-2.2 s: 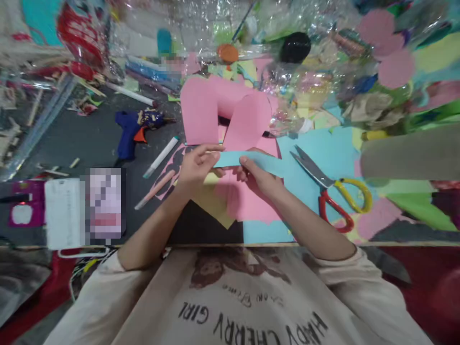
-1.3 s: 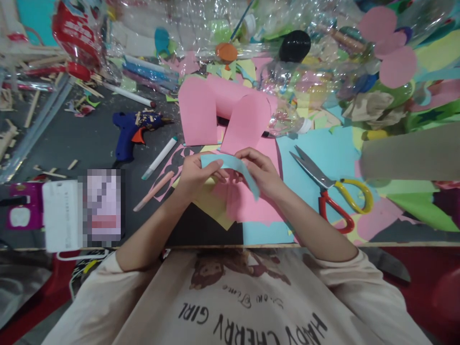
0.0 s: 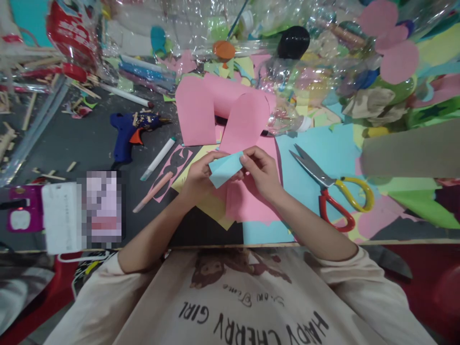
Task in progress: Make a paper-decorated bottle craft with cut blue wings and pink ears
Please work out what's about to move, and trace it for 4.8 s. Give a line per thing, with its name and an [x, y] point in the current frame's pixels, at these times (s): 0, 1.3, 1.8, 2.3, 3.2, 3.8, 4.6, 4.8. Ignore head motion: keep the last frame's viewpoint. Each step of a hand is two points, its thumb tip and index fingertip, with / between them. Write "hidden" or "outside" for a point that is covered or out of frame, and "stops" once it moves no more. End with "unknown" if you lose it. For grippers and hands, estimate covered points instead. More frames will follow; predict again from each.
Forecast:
light blue paper strip: [226, 169] [233, 160] [233, 160] [233, 160] [232, 157] [230, 155] [232, 159] [232, 159]
left hand: [235, 172]/[230, 162] [231, 171]/[232, 157] [230, 165]/[232, 151] [231, 165]/[233, 152] [226, 159]/[229, 148] stops
right hand: [240, 156]/[242, 163] [248, 151]/[251, 157] [247, 151]/[252, 159] [249, 149]/[252, 158] [250, 148]/[249, 152] [248, 149]/[249, 158] stops

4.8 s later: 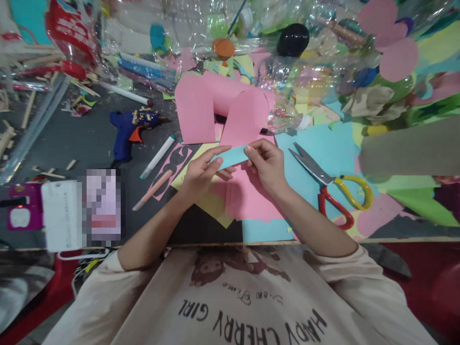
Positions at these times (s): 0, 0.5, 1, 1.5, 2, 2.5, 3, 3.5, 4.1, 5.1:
light blue paper strip: [231, 157] [230, 155] [223, 167] [230, 159] [229, 169] [228, 167] [223, 162] [216, 160] [217, 158] [222, 163]
red and yellow handled scissors: [327, 180] [327, 180] [327, 180] [327, 180] [327, 180] [327, 180] [327, 180] [327, 180] [324, 180] [280, 200]
left hand: [226, 157]/[230, 147] [214, 151]/[216, 151] [223, 161]/[218, 147] [231, 167]/[229, 165] [232, 182]/[233, 173] [237, 169]/[229, 181] [230, 163]/[232, 172] [220, 155]/[221, 174] [223, 158]/[224, 171] [230, 165]/[231, 176]
right hand: [245, 146]/[247, 156] [255, 148]/[246, 157] [226, 168]/[232, 166] [232, 163]/[240, 165] [230, 165]/[237, 167] [229, 164]/[234, 165] [291, 170]/[284, 166] [328, 199]/[324, 174] [329, 200]/[331, 176] [300, 217]/[277, 205]

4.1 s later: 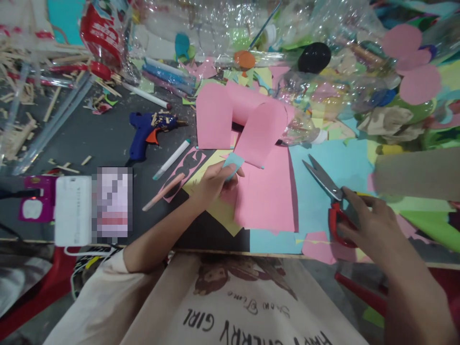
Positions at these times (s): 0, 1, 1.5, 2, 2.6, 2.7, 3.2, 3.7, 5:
light blue paper strip: [232, 165] [237, 170] [235, 169] [237, 172] [238, 175] [238, 176] [238, 176] [239, 177] [228, 168]
red and yellow handled scissors: [339, 196] [308, 215] hidden hidden [286, 215] [286, 214] [286, 213] [285, 213] [348, 192]
left hand: [238, 165]/[238, 177] [246, 172]/[244, 183] [244, 171]/[247, 183] [247, 175]/[247, 187] [248, 177]/[248, 189] [248, 177]/[248, 189] [248, 178]/[248, 189] [249, 179]/[248, 190] [222, 153]/[242, 167]
right hand: [340, 215]/[342, 191] [316, 232]/[289, 217] unknown

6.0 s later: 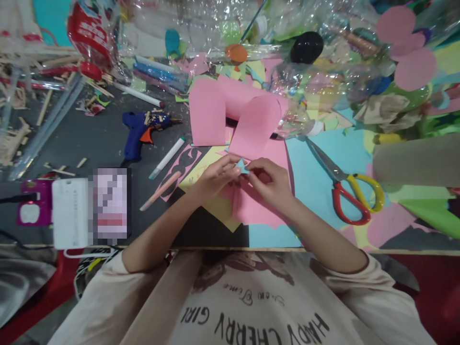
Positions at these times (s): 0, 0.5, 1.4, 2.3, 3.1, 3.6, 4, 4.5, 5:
light blue paper strip: [241, 168] [252, 166] [246, 173] [254, 172] [244, 162] [241, 160] [241, 159] stops
red and yellow handled scissors: [342, 177] [342, 177] [342, 177] [342, 177] [341, 180] [343, 177] [335, 189] [306, 188] [296, 188]
large light blue paper sheet: [326, 176] [326, 176] [326, 176] [326, 176] [326, 176] [326, 176] [333, 178] [336, 176] [337, 177]
left hand: [244, 168]/[243, 167] [242, 164]/[239, 179] [250, 182]/[247, 155] [253, 194]/[258, 167] [251, 189]/[243, 146] [247, 192]/[245, 141] [242, 191]/[244, 139] stops
right hand: [247, 171]/[245, 172] [269, 155]/[264, 155] [246, 173]/[246, 143] [265, 152]/[268, 161] [342, 190]/[338, 173] [346, 191]/[342, 172] [335, 200]/[327, 188] [305, 196]/[298, 186] [299, 195]/[287, 188]

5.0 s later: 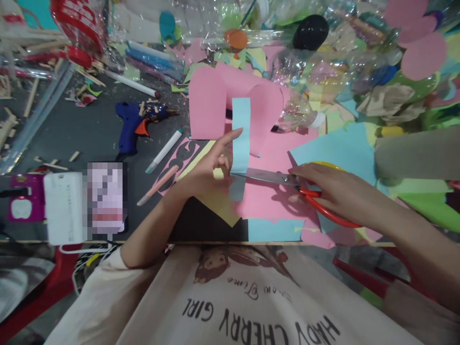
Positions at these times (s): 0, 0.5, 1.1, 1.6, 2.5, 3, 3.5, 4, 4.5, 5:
light blue paper strip: [240, 149] [241, 147] [242, 149] [243, 129] [248, 140] [259, 137] [258, 145] [255, 149] [258, 148] [259, 151]
small light blue paper piece: hidden hidden hidden [237, 186] [239, 188] [241, 185] [240, 186] [238, 188] [236, 171] [237, 174]
red and yellow handled scissors: [296, 181] [296, 181] [299, 182] [321, 181] [335, 168] stops
left hand: [242, 182]/[242, 131] [245, 184]/[244, 133] [243, 185]/[242, 134] [243, 180]/[242, 132] [236, 183]/[248, 146] [238, 180]/[249, 151] [229, 177]/[251, 164] [234, 180]/[252, 166] [233, 163]/[240, 160] [237, 175]/[250, 168]
right hand: [299, 189]/[286, 182] [302, 189]/[286, 183] [308, 187]/[288, 180] [315, 191]/[316, 180] [245, 153]/[250, 143] [249, 148]/[258, 150] [263, 139]/[272, 127] [261, 138]/[267, 141] [266, 135]/[271, 139] [263, 138]/[271, 141]

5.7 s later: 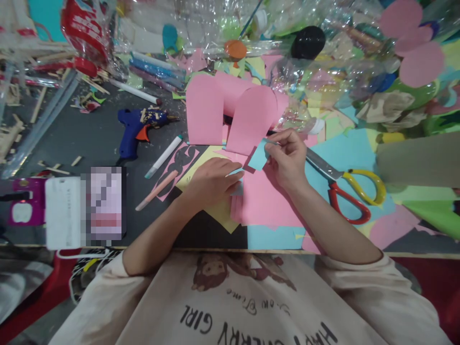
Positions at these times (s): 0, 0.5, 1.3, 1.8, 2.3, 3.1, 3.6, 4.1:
light blue paper strip: [259, 155] [254, 161] [249, 176] [246, 176] [244, 174] [240, 174] stops
small light blue paper piece: [236, 180] [234, 177] [231, 172] [234, 173] [234, 174] [229, 174] stops
left hand: [235, 180]/[240, 177] [229, 175]/[241, 167] [227, 187]/[237, 177] [227, 190]/[239, 181] [229, 192]/[240, 181] [222, 187]/[231, 174] stops
right hand: [263, 143]/[271, 145] [259, 149]/[267, 150] [251, 169]/[252, 166] [247, 168]/[241, 169] [243, 177]/[240, 173] [242, 183]/[233, 170] stops

